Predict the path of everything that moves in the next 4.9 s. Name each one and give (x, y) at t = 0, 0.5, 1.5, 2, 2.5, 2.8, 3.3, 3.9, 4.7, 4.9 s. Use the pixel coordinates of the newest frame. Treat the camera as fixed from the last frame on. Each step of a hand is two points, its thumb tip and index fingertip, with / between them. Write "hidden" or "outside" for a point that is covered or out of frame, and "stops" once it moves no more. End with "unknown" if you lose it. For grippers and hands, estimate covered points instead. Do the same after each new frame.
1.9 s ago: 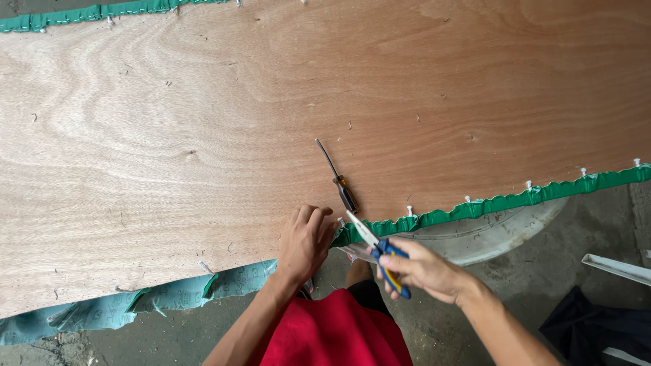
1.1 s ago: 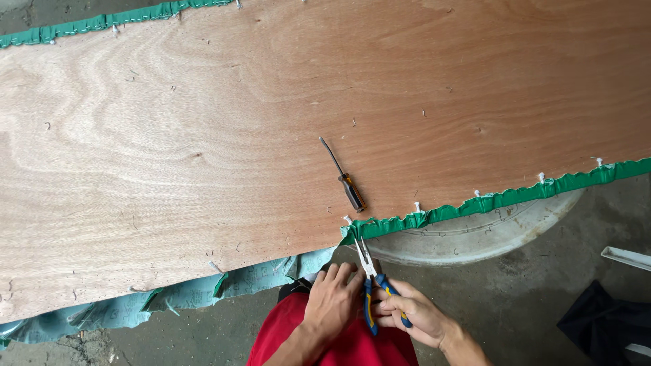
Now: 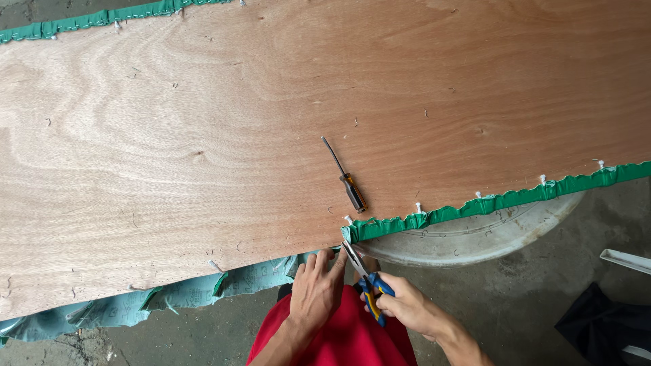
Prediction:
blue and yellow needle-nose pliers: (366, 281) (376, 250) (363, 281) (369, 299) (375, 276) (370, 273) (384, 279) (379, 270) (396, 276) (392, 270)
green upholstery cover with pale blue backing: (331, 252) (332, 252) (350, 239) (352, 246) (355, 233) (357, 239) (359, 247) (364, 248) (372, 252) (373, 249)
left hand: (337, 278)/(344, 246) (335, 278)/(343, 243) (343, 240)/(337, 241) (346, 262)/(339, 256) (350, 240)/(345, 238) (353, 245)/(348, 242) (353, 277)/(357, 267) (353, 281)/(361, 263) (361, 280)/(365, 251) (361, 289)/(366, 253)
right hand: (378, 302)/(364, 294) (396, 261)/(398, 262) (357, 295)/(347, 284) (367, 320)/(362, 296) (377, 290)/(357, 275) (375, 279)/(354, 272) (378, 297)/(373, 274) (371, 282)/(367, 267) (400, 291)/(375, 272) (399, 283)/(372, 268)

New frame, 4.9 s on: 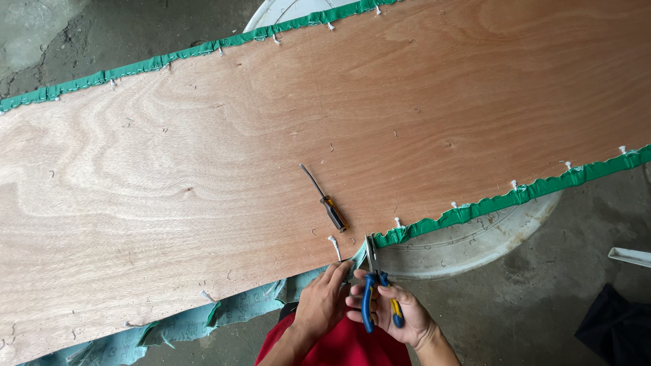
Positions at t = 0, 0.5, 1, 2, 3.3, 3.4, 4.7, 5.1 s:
blue and yellow needle-nose pliers: (374, 278) (375, 281) (377, 276) (388, 267) (408, 271) (409, 284) (415, 272) (402, 268)
green upholstery cover with pale blue backing: (356, 259) (359, 259) (363, 257) (369, 250) (373, 254) (376, 257) (398, 238) (402, 235)
left hand: (347, 299)/(349, 264) (350, 303)/(352, 264) (353, 291)/(355, 262) (356, 274)/(361, 264) (364, 273)/(365, 265) (361, 280)/(367, 270) (391, 236)/(384, 235) (396, 244)/(389, 240)
right hand: (380, 290)/(356, 277) (381, 292)/(360, 279) (371, 291)/(372, 272) (382, 272)/(387, 268) (412, 264)/(396, 266) (414, 279)/(398, 280) (422, 274)/(398, 268) (392, 269)/(396, 266)

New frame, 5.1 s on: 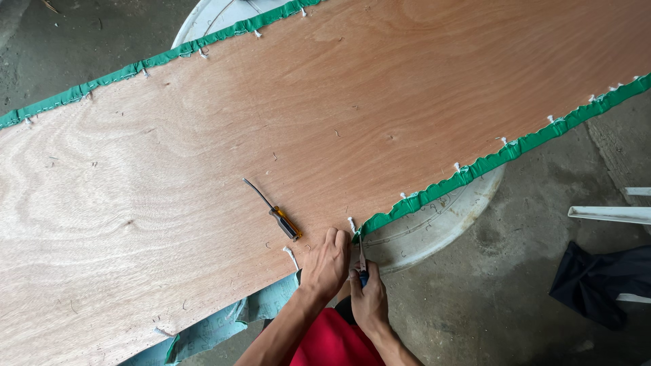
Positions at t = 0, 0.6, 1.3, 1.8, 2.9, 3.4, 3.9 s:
blue and yellow needle-nose pliers: (363, 268) (382, 272) (380, 256) (372, 256) (371, 261) (373, 279) (387, 248)
green upholstery cover with pale blue backing: (355, 237) (359, 230) (359, 249) (357, 252) (356, 254) (345, 255) (359, 242)
left hand: (349, 247)/(343, 244) (356, 239)/(347, 238) (353, 278)/(357, 259) (351, 283)/(357, 259) (347, 285)/(350, 270) (342, 261)/(338, 249) (346, 236)/(342, 239)
right hand: (353, 271)/(357, 267) (379, 283)/(369, 270) (383, 264)/(367, 262) (365, 263)/(363, 271) (364, 269)/(367, 269) (374, 293)/(362, 282) (394, 262)/(381, 256)

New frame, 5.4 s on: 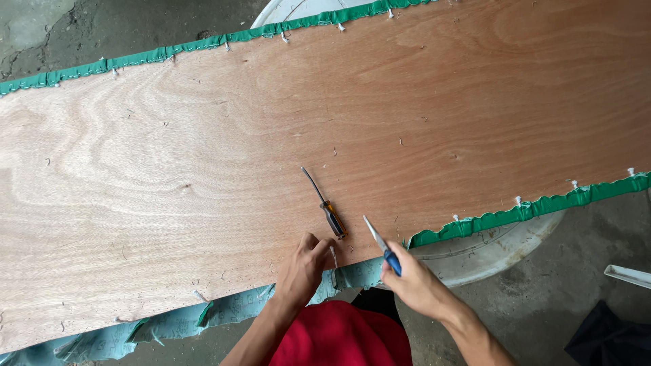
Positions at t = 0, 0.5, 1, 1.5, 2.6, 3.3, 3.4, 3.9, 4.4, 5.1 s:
blue and yellow needle-nose pliers: (388, 252) (389, 198) (389, 198) (389, 198) (389, 198) (403, 217) (379, 263) (347, 297) (363, 331) (419, 306)
screwdriver with black and amber handle: (325, 205) (323, 204) (363, 271) (361, 276) (361, 230) (339, 198) stops
green upholstery cover with pale blue backing: (358, 274) (358, 274) (358, 274) (358, 274) (358, 274) (352, 274) (338, 277) (328, 285) (339, 276) (356, 280)
left hand: (326, 256)/(330, 243) (320, 264)/(321, 257) (324, 261)/(322, 255) (324, 260)/(316, 249) (317, 260)/(335, 243) (323, 277)/(322, 274) (320, 283)/(317, 279) (320, 285)/(316, 280) (321, 293)/(319, 287) (342, 283)/(335, 289)
right hand: (381, 273)/(383, 262) (317, 225)/(329, 191) (366, 289)/(359, 263) (375, 295)/(355, 270) (359, 248)/(370, 221) (405, 221)/(394, 210) (393, 263)/(368, 258) (356, 320)/(339, 295) (355, 346)/(354, 321) (414, 324)/(399, 297)

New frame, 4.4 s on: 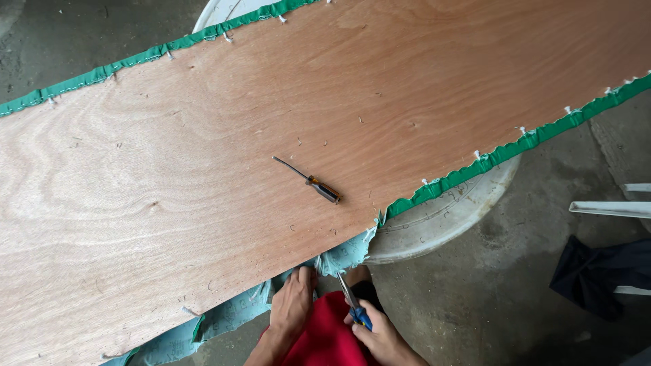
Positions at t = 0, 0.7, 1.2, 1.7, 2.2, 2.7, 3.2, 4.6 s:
blue and yellow needle-nose pliers: (357, 309) (402, 272) (445, 247) (407, 166) (407, 158) stops
screwdriver with black and amber handle: (310, 181) (310, 181) (310, 181) (310, 181) (301, 187) (384, 162) (412, 243) (401, 243)
green upholstery cover with pale blue backing: (325, 263) (344, 263) (373, 262) (382, 224) (375, 217) (382, 223) (386, 216) (386, 219)
left hand: (311, 283)/(307, 278) (329, 268)/(324, 276) (377, 265)/(359, 263) (381, 232)/(371, 230) (367, 217)/(363, 219) (374, 222)/(373, 221) stops
right hand: (352, 326)/(347, 303) (403, 291)/(384, 269) (434, 256)/(416, 248) (394, 190)/(391, 153) (309, 194)/(300, 169) (376, 168)/(374, 151) (412, 254)/(405, 233) (402, 252)/(399, 234)

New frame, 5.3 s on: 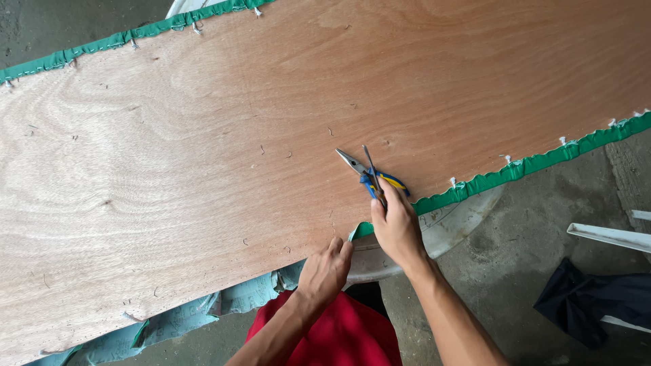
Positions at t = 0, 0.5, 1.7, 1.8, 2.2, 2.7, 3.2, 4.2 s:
blue and yellow needle-nose pliers: (367, 176) (363, 175) (382, 280) (396, 270) (396, 157) (396, 162) stops
screwdriver with black and amber handle: (376, 183) (324, 185) (324, 185) (324, 185) (324, 185) (365, 196) (381, 257) (378, 259)
green upholstery cover with pale blue backing: (355, 234) (341, 239) (354, 235) (363, 232) (346, 246) (349, 248) (365, 229) (361, 230)
left hand: (344, 257)/(345, 252) (335, 242)/(326, 237) (347, 240)/(346, 238) (353, 248)/(354, 243) (330, 277)/(338, 255) (357, 272)/(349, 252) (357, 221)/(351, 222) (351, 231)/(349, 227)
right hand: (374, 201)/(381, 179) (359, 194)/(370, 162) (374, 287)/(383, 263) (384, 283)/(390, 260) (386, 180)/(396, 146) (364, 210)/(367, 203) (380, 267)/(377, 242) (370, 267)/(370, 235)

